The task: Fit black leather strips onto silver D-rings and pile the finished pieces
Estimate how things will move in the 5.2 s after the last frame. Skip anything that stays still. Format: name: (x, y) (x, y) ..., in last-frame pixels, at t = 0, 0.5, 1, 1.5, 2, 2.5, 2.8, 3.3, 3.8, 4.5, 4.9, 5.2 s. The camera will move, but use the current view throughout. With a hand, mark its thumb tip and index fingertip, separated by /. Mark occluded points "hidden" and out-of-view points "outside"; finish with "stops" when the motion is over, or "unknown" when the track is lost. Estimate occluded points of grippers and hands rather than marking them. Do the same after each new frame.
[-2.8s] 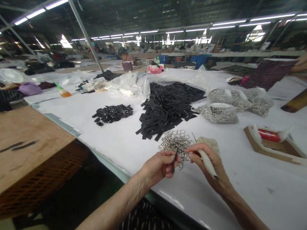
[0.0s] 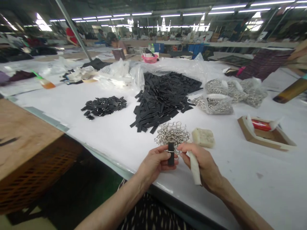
awl with white wrapped handle: (194, 166) (183, 172) (189, 166) (189, 161) (191, 159) (191, 159) (192, 158) (191, 159) (190, 159) (190, 159) (220, 143) (232, 140)
silver D-ring: (172, 151) (170, 152) (173, 151) (175, 155) (176, 153) (176, 156) (176, 158) stops
left hand: (172, 155)/(172, 147) (170, 155)/(171, 149) (173, 151)/(170, 151) (175, 154)/(177, 153) (174, 154)/(177, 154) (175, 156)/(178, 158) (178, 157)/(181, 156) (177, 155)/(179, 155) (177, 156)/(179, 156) (177, 156)/(178, 157) (176, 155)/(176, 157) (177, 154)/(175, 156)
right hand: (184, 154)/(181, 154) (176, 160)/(173, 168) (178, 156)/(178, 156) (178, 155)/(181, 154) (178, 154)/(180, 150) (179, 155)/(182, 153) (180, 154)/(183, 152) (180, 153)/(182, 152) (179, 153)/(181, 152) (178, 153)/(180, 152) (203, 136)/(201, 136) (215, 131)/(209, 134)

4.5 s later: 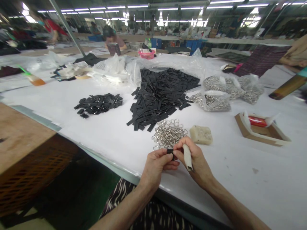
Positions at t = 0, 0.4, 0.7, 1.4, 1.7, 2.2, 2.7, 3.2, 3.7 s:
awl with white wrapped handle: (188, 157) (218, 141) (230, 137) (226, 131) (220, 131) (236, 132) (218, 139) (210, 140) (209, 141)
black leather strip: (170, 151) (169, 152) (169, 152) (176, 149) (175, 149) (176, 149) (178, 150) (179, 153) (180, 156)
silver D-ring: (173, 157) (172, 158) (172, 158) (178, 155) (178, 155) (178, 155) (179, 158) (181, 160) (181, 164)
left hand: (175, 154)/(176, 155) (174, 154)/(174, 155) (174, 153)/(173, 154) (181, 151)/(180, 153) (181, 151)/(179, 153) (179, 152)/(180, 154) (181, 155)/(184, 156) (182, 157)/(185, 158) (182, 160)/(185, 165)
right hand: (176, 151)/(178, 151) (202, 133)/(198, 134) (213, 129)/(207, 131) (211, 127)/(214, 135) (207, 128)/(210, 135) (212, 128)/(216, 136) (197, 139)/(201, 146) (192, 142)/(197, 149) (194, 141)/(199, 149)

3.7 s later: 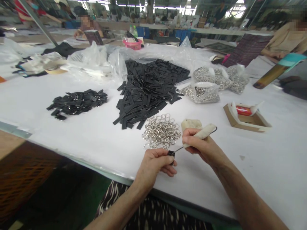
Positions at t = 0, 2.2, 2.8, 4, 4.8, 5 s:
awl with white wrapped handle: (200, 135) (199, 131) (187, 146) (170, 162) (165, 165) (166, 166)
black leather strip: hidden hidden hidden (135, 126) (145, 147) (143, 146)
left hand: (173, 158)/(176, 163) (63, 110)/(68, 111) (131, 130)/(137, 127) (132, 129)/(136, 130) (148, 149)/(150, 145) (147, 148)/(148, 145)
right hand: (185, 137)/(190, 144) (188, 131)/(189, 126) (178, 141)/(176, 137) (164, 154)/(165, 157) (167, 154)/(164, 159) (166, 156)/(163, 161)

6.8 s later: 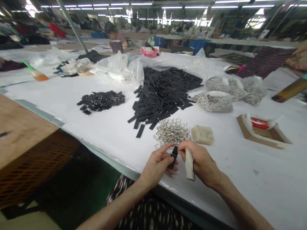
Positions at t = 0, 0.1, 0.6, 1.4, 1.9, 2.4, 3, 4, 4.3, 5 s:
awl with white wrapped handle: (189, 162) (192, 160) (183, 169) (185, 172) (190, 156) (192, 154) (192, 157) (189, 157) stops
black leather strip: (173, 157) (174, 157) (168, 150) (166, 147) (171, 148) (171, 151) (174, 152) stops
silver D-ring: (175, 154) (174, 155) (168, 150) (169, 153) (174, 154) (174, 157) hidden hidden (174, 162) (175, 163)
left hand: (174, 158)/(175, 144) (175, 157)/(175, 145) (170, 153)/(170, 149) (171, 150)/(169, 153) (174, 152)/(176, 152) (173, 154)/(177, 155) (176, 156)/(177, 160) (176, 158)/(180, 159) (175, 158)/(178, 160) (177, 157)/(180, 159)
right hand: (184, 153)/(182, 156) (184, 150)/(183, 151) (178, 159)/(174, 161) (175, 158)/(175, 162) (178, 154)/(182, 149) (179, 151)/(183, 147) (179, 153)/(183, 149) (178, 155)/(182, 152) stops

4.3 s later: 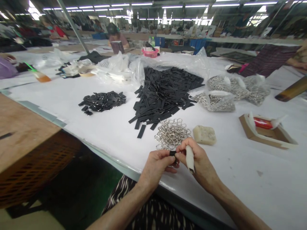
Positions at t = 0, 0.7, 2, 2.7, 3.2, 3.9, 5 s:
awl with white wrapped handle: (190, 158) (191, 157) (192, 157) (224, 141) (235, 131) (222, 131) (221, 139)
black leather strip: (173, 153) (174, 153) (172, 156) (172, 154) (177, 151) (180, 152) (183, 153)
silver D-ring: (175, 163) (176, 164) (173, 166) (173, 164) (177, 159) (180, 160) (184, 163)
left hand: (176, 159)/(179, 161) (178, 157)/(181, 160) (175, 157)/(177, 161) (175, 154)/(177, 159) (181, 151)/(181, 156) (184, 152)/(184, 157) (186, 156)/(190, 160)
right hand: (179, 154)/(181, 153) (179, 155)/(183, 153) (177, 152)/(183, 152) (208, 135)/(203, 134) (220, 126)/(224, 135) (211, 128)/(213, 136) (203, 138)/(206, 145)

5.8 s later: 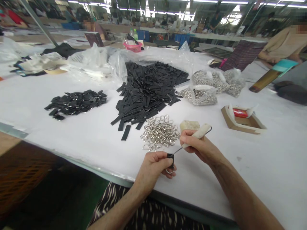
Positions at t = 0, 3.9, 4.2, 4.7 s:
awl with white wrapped handle: (196, 136) (187, 135) (182, 138) (172, 143)
left hand: (174, 159)/(176, 166) (98, 137)/(103, 135) (118, 134)/(121, 133) (123, 136)/(126, 136)
right hand: (181, 140)/(187, 147) (173, 131)/(175, 127) (171, 134)/(172, 132) (164, 140)/(164, 140)

